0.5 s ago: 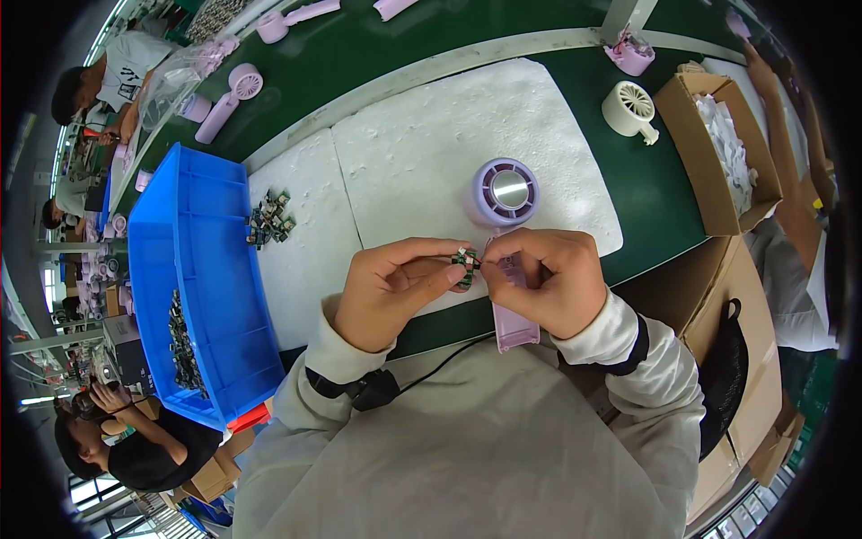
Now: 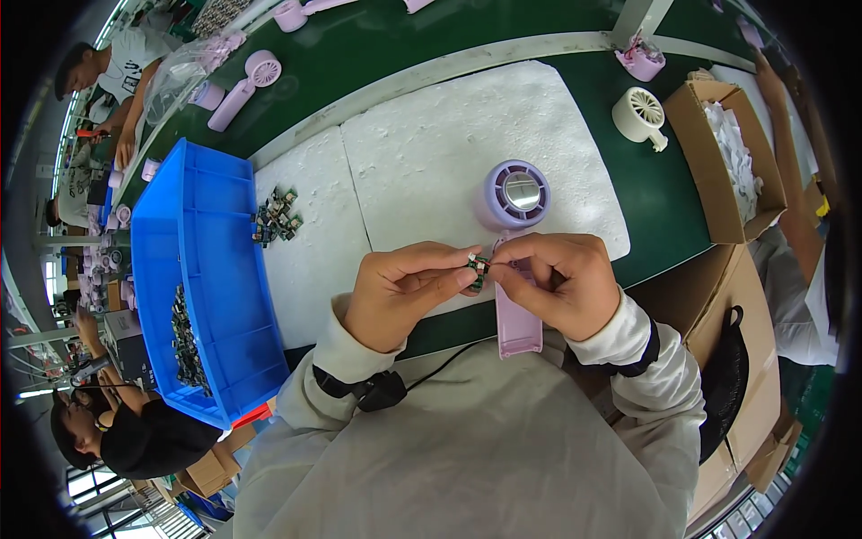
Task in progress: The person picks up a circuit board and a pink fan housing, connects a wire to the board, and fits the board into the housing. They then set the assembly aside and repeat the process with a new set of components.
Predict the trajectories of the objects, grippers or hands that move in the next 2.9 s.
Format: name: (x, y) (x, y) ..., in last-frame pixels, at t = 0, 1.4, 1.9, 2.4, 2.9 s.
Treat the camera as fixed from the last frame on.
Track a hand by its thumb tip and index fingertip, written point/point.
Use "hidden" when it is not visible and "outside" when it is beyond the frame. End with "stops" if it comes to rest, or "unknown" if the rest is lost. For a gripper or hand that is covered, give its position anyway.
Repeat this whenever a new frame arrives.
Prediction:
small green circuit board: (477, 271) (500, 241) (481, 239) (486, 250) (494, 250)
pink fan housing with purple head and wire: (516, 253) (517, 237) stops
left hand: (459, 283)/(475, 254) (484, 259)/(496, 231) (472, 258)/(486, 230) (473, 263)/(485, 232) (474, 271)/(487, 243)
right hand: (503, 275)/(502, 262) (523, 248)/(523, 237) (517, 248)/(512, 233) (513, 256)/(513, 246) (508, 265)/(510, 255)

